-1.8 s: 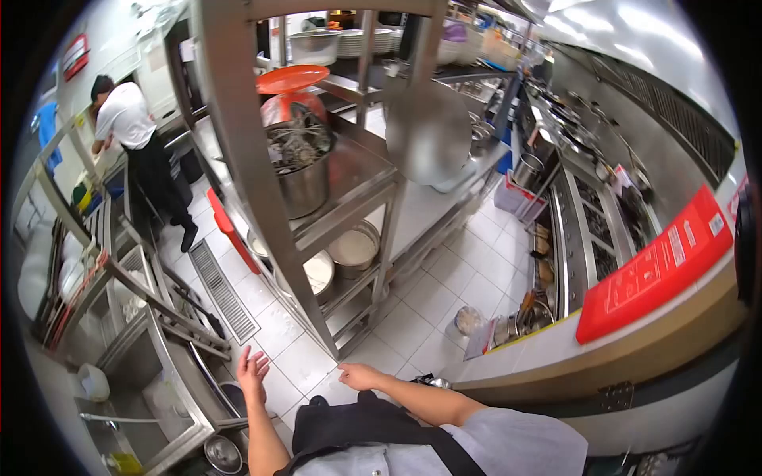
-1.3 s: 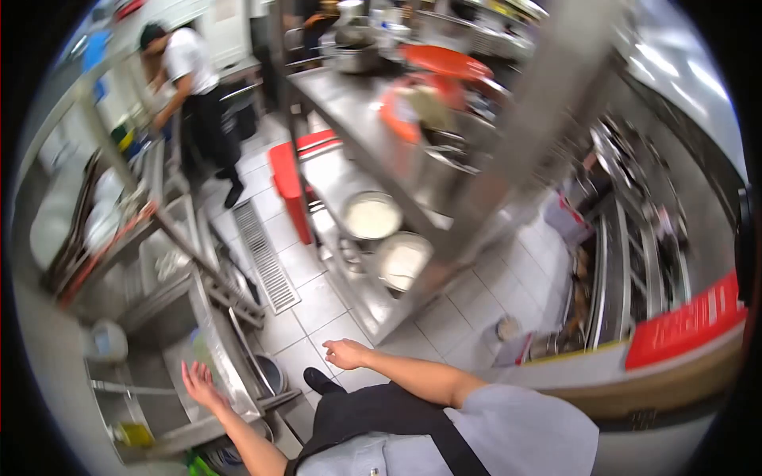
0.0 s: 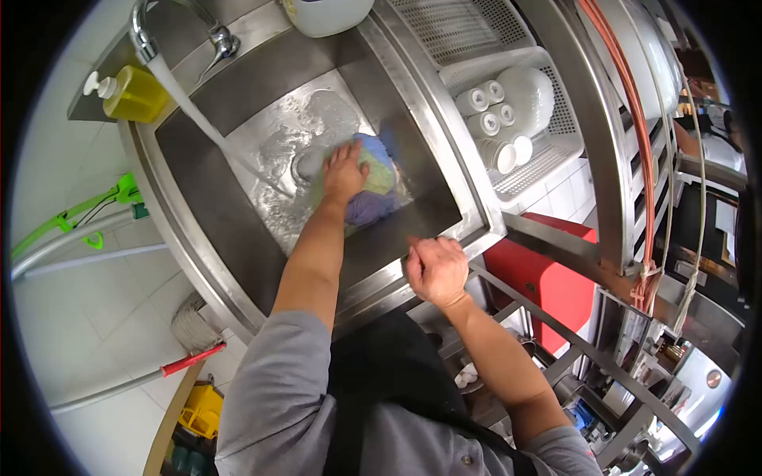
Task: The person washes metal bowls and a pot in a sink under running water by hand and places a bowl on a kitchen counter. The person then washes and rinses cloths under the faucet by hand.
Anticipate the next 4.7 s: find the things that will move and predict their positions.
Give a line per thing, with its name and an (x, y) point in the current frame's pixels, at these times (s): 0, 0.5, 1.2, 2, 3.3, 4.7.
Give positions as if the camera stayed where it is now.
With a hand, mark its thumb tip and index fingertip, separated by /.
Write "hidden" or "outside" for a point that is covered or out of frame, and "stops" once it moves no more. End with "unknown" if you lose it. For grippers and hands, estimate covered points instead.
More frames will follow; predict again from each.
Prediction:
light green cloth: (374, 173) (334, 180) (210, 170) (244, 176) (264, 157) (247, 188)
left hand: (362, 164)/(347, 141) (303, 192)/(301, 183) (169, 132)/(173, 120) (151, 138)/(177, 125) (215, 147)/(234, 144) (210, 144)/(242, 139)
right hand: (416, 251)/(414, 243) (410, 249)/(409, 241) (161, 101)/(187, 113) (193, 158)/(218, 158) (196, 132)/(206, 138) (208, 130)/(220, 131)

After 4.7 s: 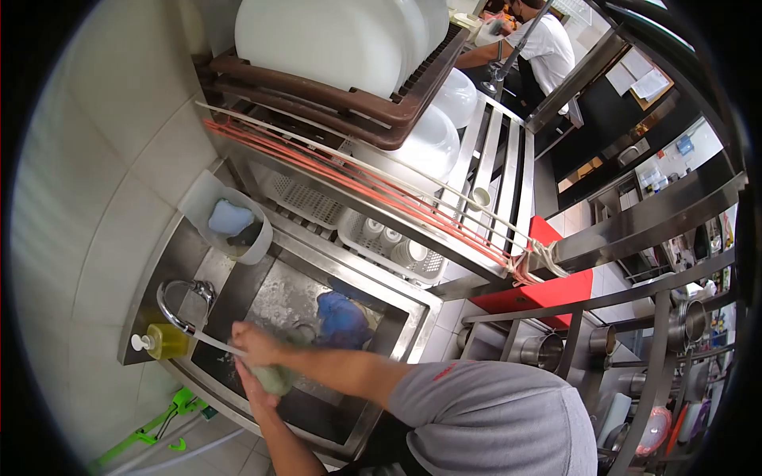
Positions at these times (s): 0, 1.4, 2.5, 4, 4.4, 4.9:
light green cloth: (275, 371) (259, 383) (279, 387) (255, 376) (251, 371) (271, 381)
left hand: (239, 357)/(255, 346) (248, 396)/(247, 386) (255, 374)/(237, 376) (225, 367)/(229, 364) (228, 363)/(237, 354) (243, 368)/(244, 366)
right hand: (234, 350)/(240, 347) (263, 368)/(251, 362) (248, 394)/(244, 390) (226, 359)/(235, 356) (221, 361)/(228, 366) (230, 360)/(236, 358)

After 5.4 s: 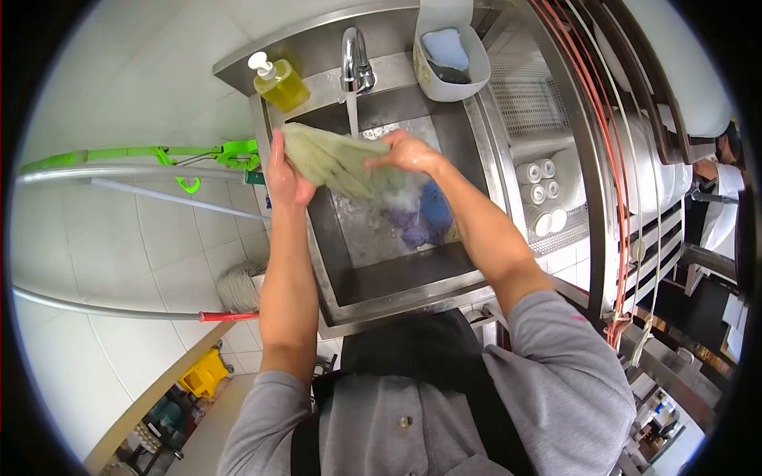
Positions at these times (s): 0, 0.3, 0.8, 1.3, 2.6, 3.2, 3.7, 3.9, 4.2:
light green cloth: (341, 163) (365, 159) (375, 201) (367, 161) (385, 192) (365, 196) (322, 168) (326, 166) (386, 187)
left hand: (298, 131)/(323, 127) (334, 140)/(350, 139) (359, 162)/(352, 147) (315, 145)/(339, 141) (345, 144)/(357, 142) (369, 160)/(364, 138) (290, 130)/(306, 132) (314, 150)/(316, 152) (391, 206)/(383, 167)
right hand: (361, 169)/(363, 159) (330, 147)/(338, 148) (337, 163)/(341, 162) (378, 130)/(368, 130) (333, 145)/(340, 154) (325, 168)/(344, 138) (338, 182)/(337, 166) (360, 175)/(361, 171) (375, 177)/(360, 152)

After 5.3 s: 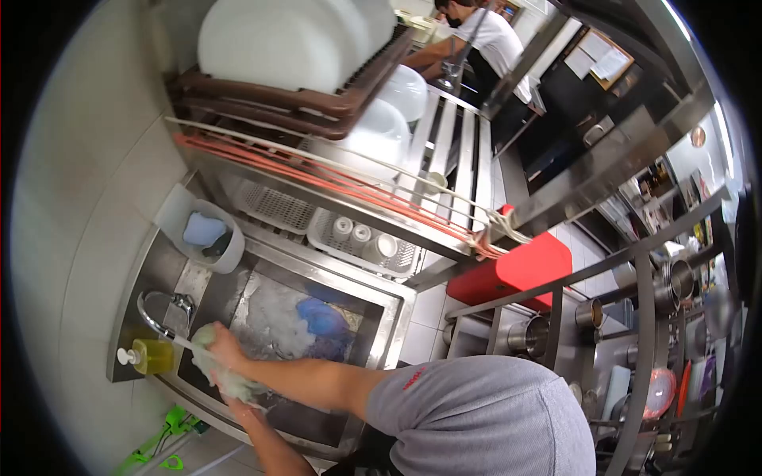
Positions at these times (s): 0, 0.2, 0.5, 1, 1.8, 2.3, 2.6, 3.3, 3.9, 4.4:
light green cloth: (224, 368) (223, 365) (235, 353) (240, 379) (234, 375) (230, 373) (234, 377) (241, 379) (222, 367) (223, 372)
left hand: (211, 368)/(221, 355) (225, 360)/(235, 353) (221, 352)/(222, 338) (239, 371)/(244, 367) (259, 370)/(249, 368) (235, 374)/(235, 363) (205, 373)/(215, 358) (217, 371)/(202, 368) (200, 360)/(202, 351) (205, 358)/(193, 348)
right hand: (209, 345)/(209, 328) (214, 342)/(217, 333) (229, 331)/(231, 339) (214, 362)/(220, 364) (234, 365)/(233, 354) (223, 381)/(215, 371) (246, 375)/(228, 374) (212, 376)/(215, 374) (207, 349)/(208, 344) (202, 364)/(199, 360)

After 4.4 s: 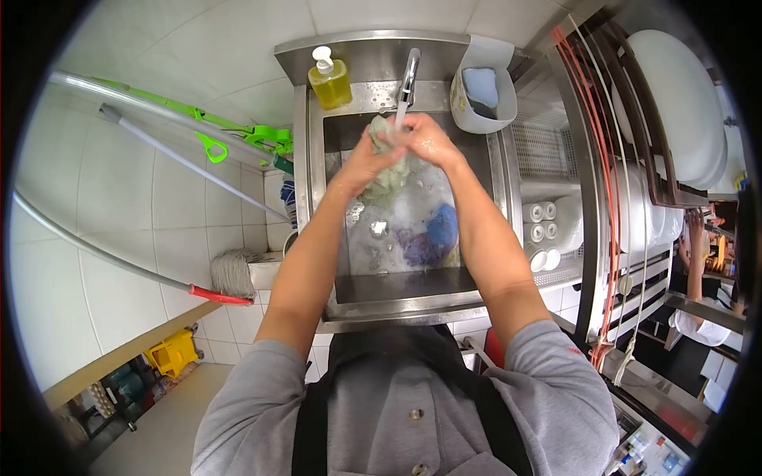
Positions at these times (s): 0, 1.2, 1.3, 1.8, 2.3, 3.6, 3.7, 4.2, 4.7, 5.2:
light green cloth: (386, 167) (385, 163) (383, 162) (349, 146) (383, 160) (386, 148) (393, 150) (379, 175) (387, 176) (395, 178)
left hand: (392, 142)/(387, 125) (405, 154)/(405, 138) (403, 135)/(400, 128) (348, 124)/(348, 128) (416, 191)/(406, 166) (399, 152)/(404, 155) (389, 137)/(404, 137) (380, 176)/(392, 176) (395, 182)/(383, 178) (375, 158)/(396, 148)
right hand: (385, 141)/(382, 136) (397, 147)/(389, 123) (397, 155)/(400, 116) (382, 159)/(378, 147) (398, 161)/(384, 140) (397, 130)/(390, 132) (402, 139)/(387, 140) (399, 135)/(384, 134) (380, 146)/(389, 146) (421, 162)/(404, 159)

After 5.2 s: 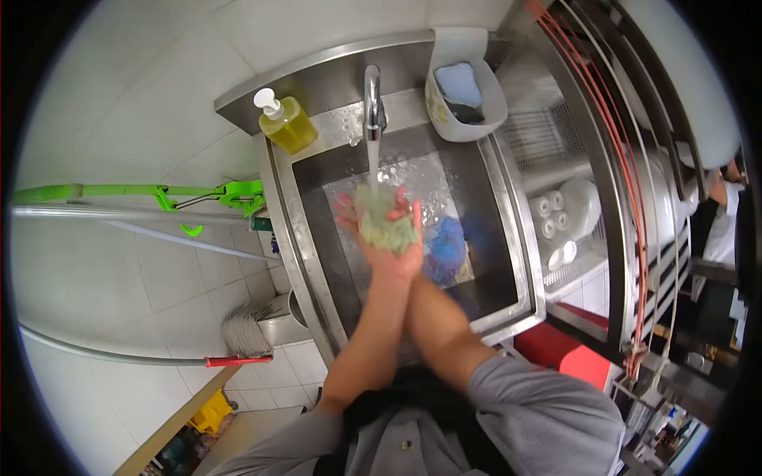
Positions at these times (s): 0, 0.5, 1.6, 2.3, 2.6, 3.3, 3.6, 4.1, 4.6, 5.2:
light green cloth: (385, 220) (387, 245) (436, 322) (405, 294) (399, 289) (284, 220) (286, 217) (280, 221) stops
blue cloth: (446, 243) (446, 243) (446, 243) (446, 243) (446, 243) (446, 243) (445, 240) (411, 255) (368, 230) (391, 224)
left hand: (357, 206)/(378, 187) (390, 238)/(403, 242) (394, 321)/(437, 336) (405, 296)/(401, 294) (397, 303)/(390, 297) (293, 250)/(284, 222) (290, 247)/(276, 224) (368, 279)/(366, 258) (376, 239)/(367, 224) (384, 218)/(377, 208)
right hand: (410, 195)/(390, 192) (374, 196)/(370, 196) (472, 281)/(441, 268) (380, 270)/(385, 265) (386, 269)/(390, 266) (332, 267)/(323, 243) (431, 275)/(434, 268) (402, 247)/(408, 245) (358, 226)/(352, 223) (367, 204)/(361, 194)

